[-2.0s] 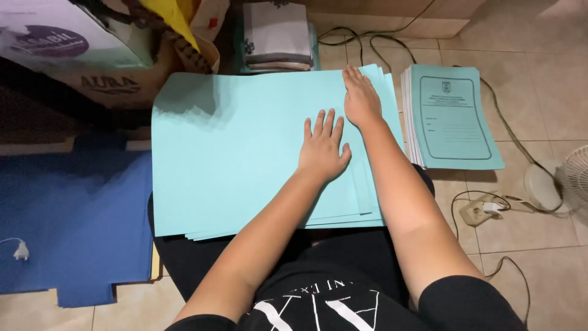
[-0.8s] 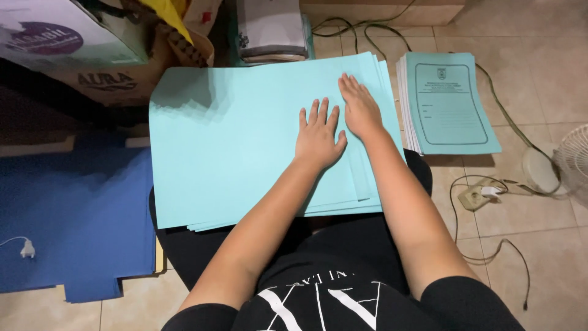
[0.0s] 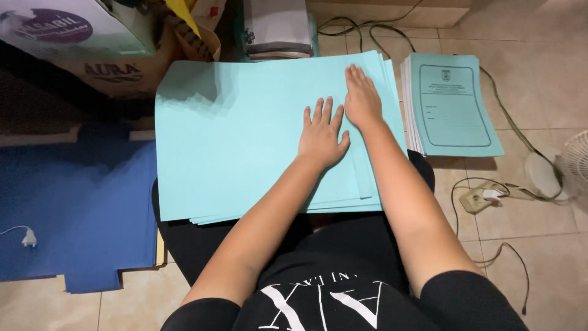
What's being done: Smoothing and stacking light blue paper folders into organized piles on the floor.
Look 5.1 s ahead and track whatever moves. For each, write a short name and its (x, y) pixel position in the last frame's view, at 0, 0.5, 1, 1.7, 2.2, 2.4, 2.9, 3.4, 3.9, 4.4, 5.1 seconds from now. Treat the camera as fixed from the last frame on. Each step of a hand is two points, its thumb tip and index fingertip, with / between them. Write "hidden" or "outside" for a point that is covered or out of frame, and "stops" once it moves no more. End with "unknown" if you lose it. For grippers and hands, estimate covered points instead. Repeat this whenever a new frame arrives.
light blue paper folder: (262, 136) (262, 140) (263, 136) (346, 150) (301, 141) (290, 136) (289, 134) (285, 133) (284, 136) (287, 132) (285, 136)
left hand: (347, 133)/(340, 108) (348, 135)/(341, 111) (348, 174)/(354, 153) (315, 167)/(324, 163) (261, 145)/(260, 139) (243, 138)/(244, 131) (276, 145)/(268, 119) (312, 125)/(315, 107) (311, 123)/(305, 101) (309, 122)/(301, 99) (306, 120)/(297, 99)
right hand: (353, 92)/(348, 69) (361, 153)/(355, 128) (357, 199)/(357, 180) (431, 159)/(427, 153) (335, 220)/(339, 161) (326, 225)/(328, 169) (328, 182)/(336, 155) (316, 120)/(320, 98) (327, 175)/(333, 150) (309, 87)/(315, 66) (323, 160)/(327, 135)

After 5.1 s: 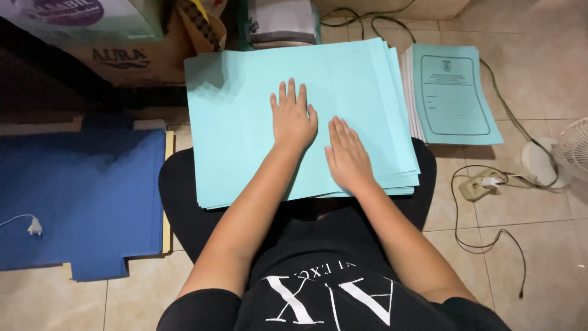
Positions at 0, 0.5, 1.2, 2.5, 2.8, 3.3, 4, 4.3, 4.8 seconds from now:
left hand: (310, 108)/(302, 87) (309, 109)/(301, 88) (307, 107)/(299, 87) (307, 106)/(298, 86) (303, 101)/(292, 77) (269, 132)/(251, 108) (267, 83)/(241, 65) (264, 82)/(256, 63) (262, 79)/(249, 62)
right hand: (328, 147)/(331, 123) (314, 79)/(320, 58) (329, 160)/(333, 134) (317, 118)/(320, 95) (308, 78)/(315, 55) (312, 82)/(319, 60) (323, 120)/(331, 98) (272, 91)/(264, 70) (313, 102)/(324, 82)

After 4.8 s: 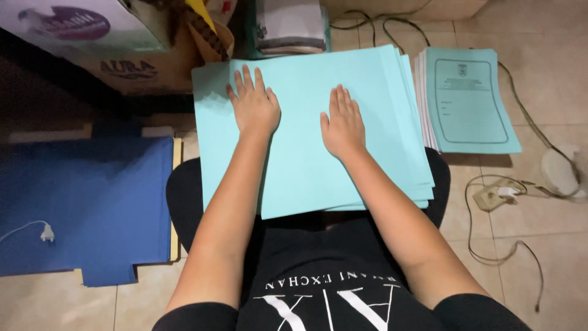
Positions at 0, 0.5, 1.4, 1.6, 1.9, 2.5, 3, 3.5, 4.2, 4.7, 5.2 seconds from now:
left hand: (269, 90)/(256, 71) (260, 85)/(244, 68) (259, 86)/(245, 69) (259, 86)/(245, 69) (258, 86)/(244, 68) (260, 86)/(247, 68) (296, 198)/(296, 169) (273, 103)/(253, 82) (288, 95)/(287, 77) (280, 166)/(272, 140) (267, 102)/(262, 78)
right hand: (323, 113)/(334, 92) (308, 137)/(314, 110) (337, 147)/(346, 123) (334, 150)/(342, 125) (281, 105)/(280, 76) (325, 109)/(336, 89) (324, 128)/(336, 106) (324, 123)/(333, 98) (306, 90)/(311, 67) (322, 152)/(332, 126) (304, 112)/(314, 87)

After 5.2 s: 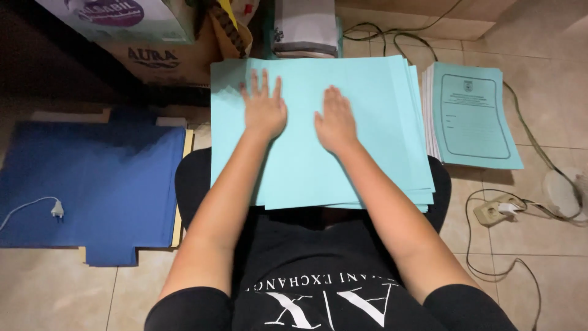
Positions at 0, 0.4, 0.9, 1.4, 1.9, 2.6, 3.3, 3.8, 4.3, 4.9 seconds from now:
left hand: (282, 101)/(278, 79) (287, 91)/(272, 73) (278, 102)/(263, 84) (292, 93)/(282, 74) (287, 94)/(269, 75) (292, 90)/(277, 71) (293, 169)/(282, 141) (288, 95)/(258, 76) (299, 92)/(286, 70) (292, 174)/(286, 148)
right hand: (316, 113)/(328, 91) (322, 86)/(335, 68) (337, 102)/(346, 83) (310, 94)/(318, 72) (335, 129)/(348, 109) (311, 90)/(323, 68) (343, 181)/(352, 155) (336, 96)/(350, 78) (307, 90)/(310, 68) (342, 175)/(348, 148)

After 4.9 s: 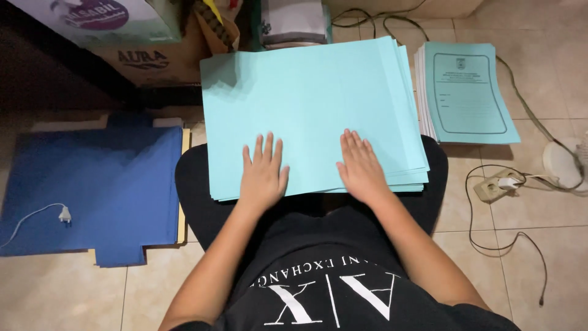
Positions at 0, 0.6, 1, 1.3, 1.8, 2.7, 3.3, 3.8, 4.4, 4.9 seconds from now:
light blue paper folder: (299, 122) (299, 117) (318, 115) (415, 95) (507, 81) (481, 88) (471, 94) stops
left hand: (286, 165)/(279, 139) (269, 193)/(280, 177) (306, 150)/(322, 138) (354, 127)/(361, 104) (349, 132)/(347, 117) (349, 132)/(347, 117) (346, 136)/(345, 120) (344, 136)/(343, 122) (331, 140)/(332, 127) (225, 150)/(201, 141)
right hand: (338, 162)/(342, 135) (326, 166)/(331, 135) (353, 170)/(348, 166) (445, 153)/(442, 157) (502, 131)/(502, 130) (486, 132)/(482, 134) (413, 155)/(426, 141) (414, 154)/(421, 142) (411, 157)/(410, 141) (409, 162)/(403, 138)

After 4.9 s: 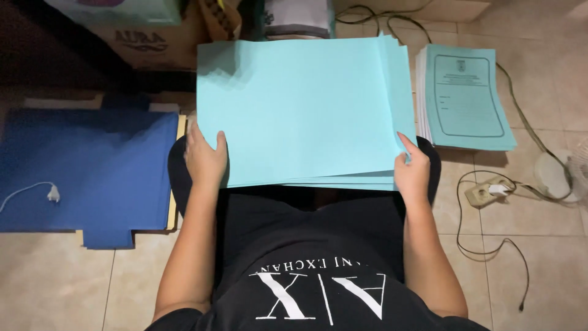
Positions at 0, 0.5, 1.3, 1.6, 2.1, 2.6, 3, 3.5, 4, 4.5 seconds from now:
light blue paper folder: (296, 110) (253, 111) (253, 116) (255, 118) (249, 122) (251, 114) (250, 117) (249, 119) (251, 115) (250, 122)
left hand: (221, 134)/(197, 123) (211, 139)/(181, 115) (336, 108)/(335, 84) (339, 107)/(337, 83) (335, 104)/(334, 83) (337, 102)/(336, 80) (336, 103)/(333, 81) stops
right hand: (404, 158)/(399, 134) (351, 172)/(344, 148) (355, 128)/(344, 103) (359, 146)/(354, 123) (347, 69)/(344, 50) (359, 156)/(353, 133) (347, 82)/(345, 57) (349, 117)/(341, 94) (345, 113)/(343, 92) (338, 78)/(337, 58)

